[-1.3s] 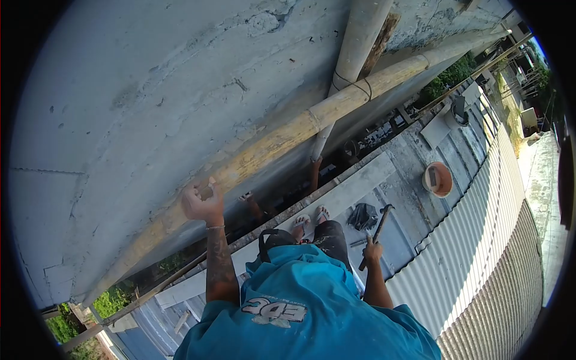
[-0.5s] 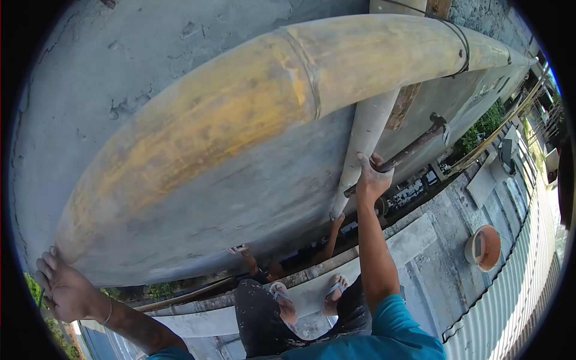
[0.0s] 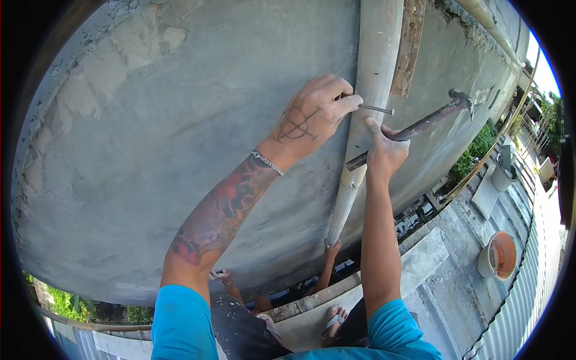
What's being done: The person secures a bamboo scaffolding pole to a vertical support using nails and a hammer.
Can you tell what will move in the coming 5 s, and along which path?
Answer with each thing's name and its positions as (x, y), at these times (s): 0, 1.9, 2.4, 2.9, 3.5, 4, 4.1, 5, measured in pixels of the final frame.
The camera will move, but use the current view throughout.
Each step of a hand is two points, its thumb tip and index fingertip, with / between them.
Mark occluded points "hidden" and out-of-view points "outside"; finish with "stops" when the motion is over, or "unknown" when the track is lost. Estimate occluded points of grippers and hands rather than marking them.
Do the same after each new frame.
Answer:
claw hammer: (423, 124) (411, 263) (399, 309) stops
long steel nail: (375, 109) hidden hidden hidden hidden hidden hidden (397, 75)
left hand: (346, 109)/(356, 98) (384, 99)/(393, 95) (414, 117)/(400, 104) (412, 116)/(394, 103) (415, 120)/(399, 103) (413, 118)/(392, 105) (409, 112)/(387, 99) (397, 92)/(388, 85)
right hand: (368, 118)/(386, 131) (393, 288)/(398, 289) (378, 328)/(382, 329) (394, 337)/(396, 343) (397, 323)/(403, 316) (403, 327)/(409, 322) (413, 331)/(416, 329) (397, 221)/(394, 216)

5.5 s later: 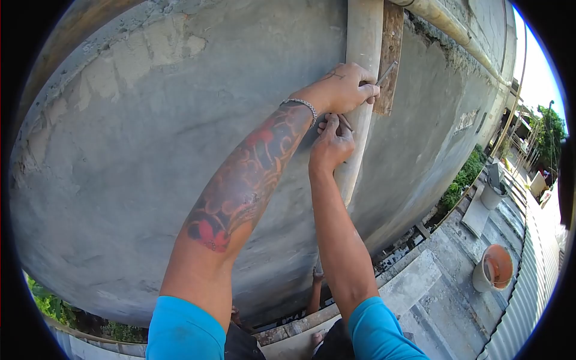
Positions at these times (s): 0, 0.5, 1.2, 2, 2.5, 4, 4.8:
claw hammer: (390, 329) (390, 329) (390, 329) (390, 329) (390, 329) (420, 154) (437, 168)
long steel nail: (386, 75) (302, 176) hidden hidden hidden hidden hidden
long steel nail: (345, 122) (358, 120) (397, 300) (362, 77) (371, 87) (378, 102) (370, 99)
left hand: (378, 91)/(366, 101) (320, 195)/(324, 194) (354, 353)/(358, 347) (372, 93)/(370, 90) (380, 93)/(381, 86) (380, 102)/(385, 99) (385, 55)/(349, 13)
right hand: (335, 114)/(332, 112) (347, 121)/(341, 122) (391, 300)/(390, 301) (377, 345)/(384, 345) (388, 342)/(393, 344) (397, 195)/(392, 201) (417, 200)/(399, 208)

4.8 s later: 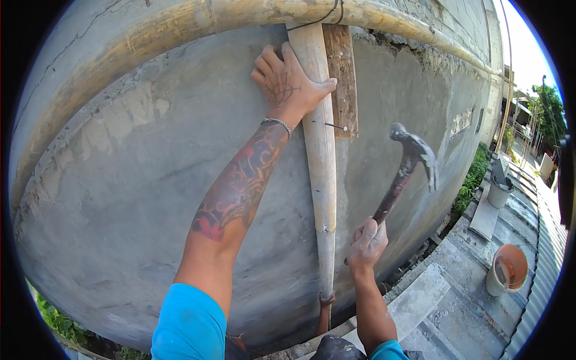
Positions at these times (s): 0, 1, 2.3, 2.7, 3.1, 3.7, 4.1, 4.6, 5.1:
claw hammer: (398, 184) (383, 237) (390, 232) (361, 182) (406, 250) (419, 302) (415, 344) (405, 348) (405, 348)
long steel nail: hidden hidden hidden hidden hidden hidden outside outside (349, 347)
left hand: (332, 80)/(288, 47) (328, 72)/(287, 43) (327, 65)/(283, 40) (331, 75)/(284, 48) (338, 156)/(302, 138) (324, 181)/(305, 156) (328, 213)/(314, 188) (328, 244)/(323, 226) (336, 351)/(339, 347)
right hand: (380, 221)/(367, 230) (348, 240)/(342, 231) (361, 229)/(345, 226) (345, 217)/(337, 228) (388, 270)/(380, 281) (411, 320)/(414, 328) (410, 355)/(415, 359) outside (350, 348)/(353, 345)

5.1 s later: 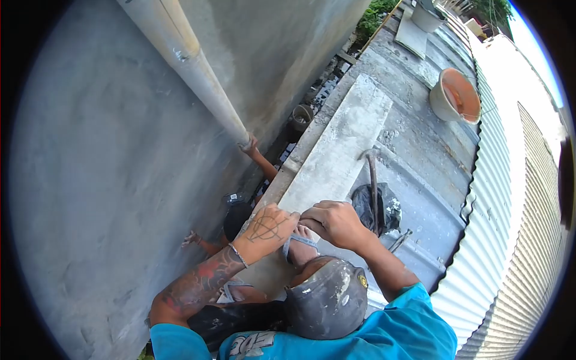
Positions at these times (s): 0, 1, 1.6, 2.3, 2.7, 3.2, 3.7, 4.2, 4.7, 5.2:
claw hammer: (373, 189) (383, 169) (364, 153) (352, 53) (317, 75) (324, 12) hidden hidden hidden outside
right hand: (310, 225)/(311, 216) (377, 174)/(378, 174) (358, 166)/(357, 156) (328, 96)/(325, 77) (299, 111)/(298, 99) (311, 51)/(292, 52) unknown

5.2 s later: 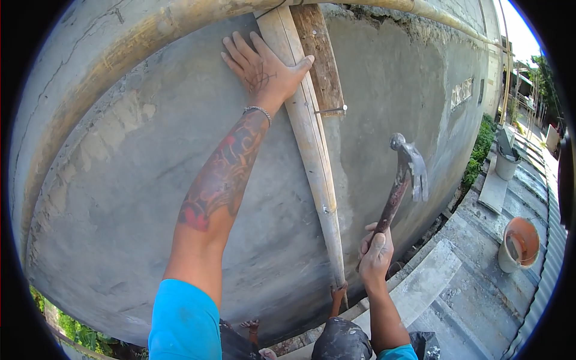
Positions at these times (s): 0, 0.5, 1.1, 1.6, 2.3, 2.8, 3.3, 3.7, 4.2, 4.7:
claw hammer: (394, 198) (393, 165) (408, 208) (362, 168) (399, 187) (394, 178) (342, 162) (360, 160) (439, 230) (366, 169)
right hand: (383, 226)/(369, 227) (393, 196)/(370, 205) (401, 215)/(374, 208) (416, 205)/(387, 200) (384, 215)/(362, 219) (369, 202)/(349, 210) (363, 200)/(346, 207) (360, 184)/(342, 197) (416, 211)/(384, 208) (361, 185)/(348, 207)

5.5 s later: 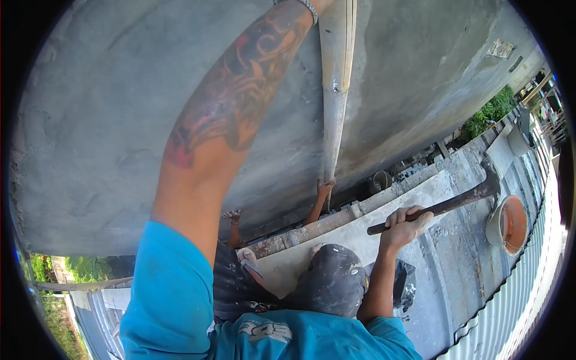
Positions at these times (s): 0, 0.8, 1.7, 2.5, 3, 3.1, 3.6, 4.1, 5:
claw hammer: (435, 160) (429, 232) (363, 265) hidden hidden hidden (359, 263) (368, 261) hidden

